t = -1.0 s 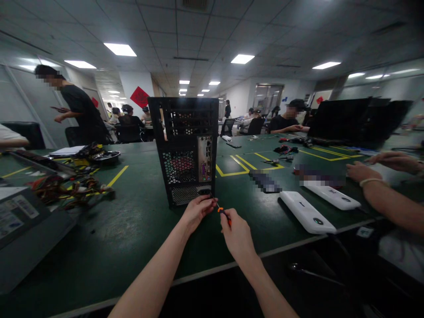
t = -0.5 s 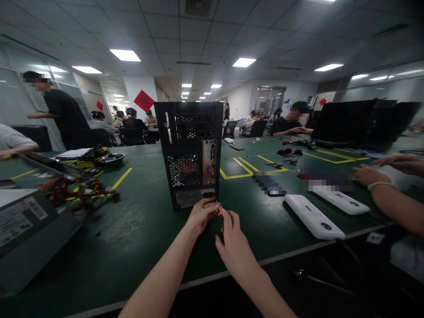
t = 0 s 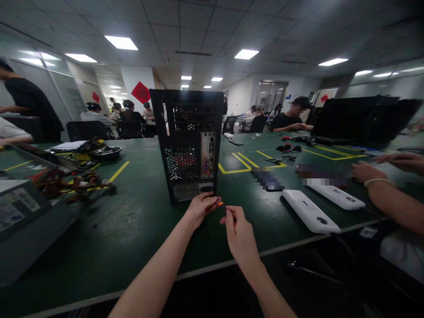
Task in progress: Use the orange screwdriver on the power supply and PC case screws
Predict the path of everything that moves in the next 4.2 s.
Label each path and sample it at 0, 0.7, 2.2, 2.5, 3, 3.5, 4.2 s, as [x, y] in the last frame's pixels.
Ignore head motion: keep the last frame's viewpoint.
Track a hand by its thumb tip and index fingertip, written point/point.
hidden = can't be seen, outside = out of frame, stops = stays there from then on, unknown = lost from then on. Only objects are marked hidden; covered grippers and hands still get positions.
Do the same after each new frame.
left hand: [217, 198]/[214, 194] [218, 199]/[214, 193] [218, 199]/[214, 193] [217, 199]/[214, 193] [216, 199]/[214, 193] [213, 199]/[214, 194] [206, 198]/[207, 195]

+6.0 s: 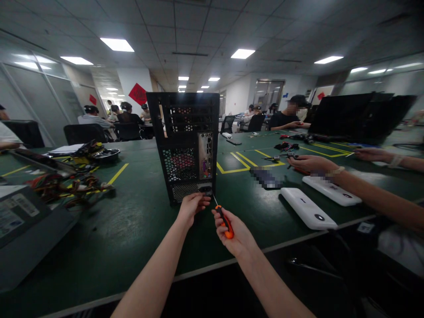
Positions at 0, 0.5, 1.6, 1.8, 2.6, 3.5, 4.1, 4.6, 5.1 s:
orange and black screwdriver: [221, 212] [220, 211] [225, 204] [220, 205] [218, 202] [222, 210] stops

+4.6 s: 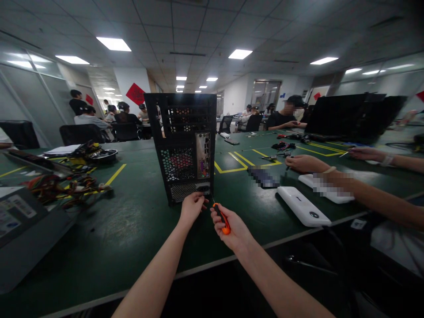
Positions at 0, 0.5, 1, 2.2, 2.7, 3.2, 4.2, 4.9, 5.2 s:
orange and black screwdriver: [218, 210] [219, 210] [219, 205] [217, 202] [221, 204] [220, 204] [213, 198] [219, 201] [213, 196]
left hand: [204, 198]/[206, 194] [203, 198]/[205, 195] [202, 199]/[204, 195] [211, 205]/[215, 206] [209, 204]/[213, 198] [209, 203]/[211, 200] [206, 197]/[208, 193] stops
right hand: [218, 206]/[215, 207] [219, 208]/[216, 208] [221, 213]/[222, 200] [222, 209]/[219, 207] [223, 208]/[222, 206] [224, 208]/[222, 207] [220, 208]/[214, 205] [221, 203]/[221, 203] [219, 206]/[213, 203]

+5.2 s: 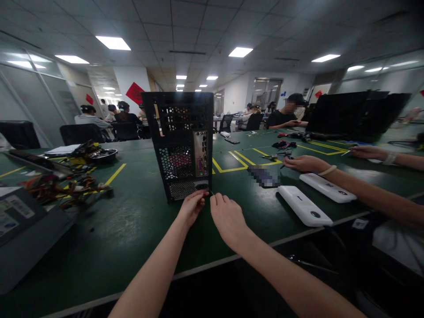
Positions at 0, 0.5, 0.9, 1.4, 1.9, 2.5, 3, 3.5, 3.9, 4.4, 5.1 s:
orange and black screwdriver: [213, 195] [217, 199] [216, 198] [216, 199] [216, 199] [214, 198] [215, 196] [213, 195] [222, 198] [234, 201] [233, 211]
left hand: [204, 194]/[206, 190] [204, 194]/[206, 190] [203, 193]/[205, 190] [204, 193]/[205, 190] [204, 193]/[205, 189] [204, 194]/[206, 190] [205, 196]/[206, 190] [206, 195]/[207, 191] [205, 196]/[208, 191] [209, 203]/[209, 203] [201, 199]/[203, 199]
right hand: [218, 206]/[213, 202] [221, 208]/[216, 205] [220, 207]/[215, 204] [220, 209]/[215, 205] [221, 208]/[216, 204] [219, 209]/[214, 207] [221, 206]/[216, 202] [218, 206]/[212, 200] [216, 204]/[214, 198] [244, 205]/[240, 204] [245, 217]/[240, 211]

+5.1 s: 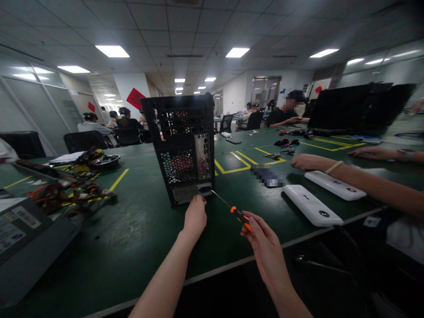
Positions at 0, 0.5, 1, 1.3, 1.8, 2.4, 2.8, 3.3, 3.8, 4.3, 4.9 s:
orange and black screwdriver: [238, 214] [234, 221] [230, 223] [228, 224] [227, 225] [216, 221] [214, 218] [232, 204] [234, 204] [234, 205] [241, 203]
small silver screw: [213, 192] [209, 193] [204, 193] [204, 193] [204, 194] [204, 194] [205, 195] hidden hidden hidden hidden
left hand: [205, 202]/[207, 202] [199, 193]/[200, 191] [200, 193]/[201, 189] [201, 193]/[201, 190] [202, 193]/[201, 190] [199, 192]/[203, 195] [200, 197]/[203, 195] [209, 210]/[212, 208] [220, 222]/[221, 217] [224, 220]/[223, 215] [214, 221]/[209, 216]
right hand: [252, 220]/[245, 214] [241, 236]/[240, 220] [235, 240]/[233, 223] [234, 243]/[231, 224] [232, 246]/[229, 225] [220, 225]/[215, 220] [218, 220]/[214, 217] [231, 208]/[229, 207] [234, 210]/[231, 209] [234, 210]/[232, 210] [241, 207]/[239, 206]

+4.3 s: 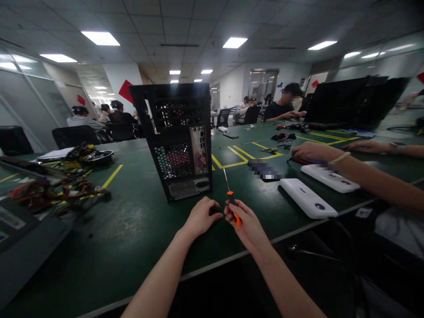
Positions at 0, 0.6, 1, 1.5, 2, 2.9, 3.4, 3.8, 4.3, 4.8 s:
orange and black screwdriver: [232, 200] [239, 198] [237, 198] [215, 214] [213, 214] [214, 212] [214, 210] [213, 209] [211, 208] [210, 207]
small silver screw: hidden hidden hidden [194, 190] [196, 195] [201, 194] [204, 195] [204, 196] hidden hidden
left hand: [221, 215]/[221, 210] [211, 216]/[206, 211] [210, 205]/[206, 207] [190, 188]/[191, 188] [191, 188]/[191, 188] [195, 190]/[196, 188] [198, 193]/[199, 189] stops
right hand: [231, 205]/[229, 204] [239, 202]/[237, 201] [236, 205]/[233, 204] [218, 219]/[213, 217] [215, 220]/[212, 218] [216, 218]/[214, 215] [215, 214]/[214, 212] [213, 212]/[212, 211] [212, 211]/[211, 210] [210, 209]/[211, 208]

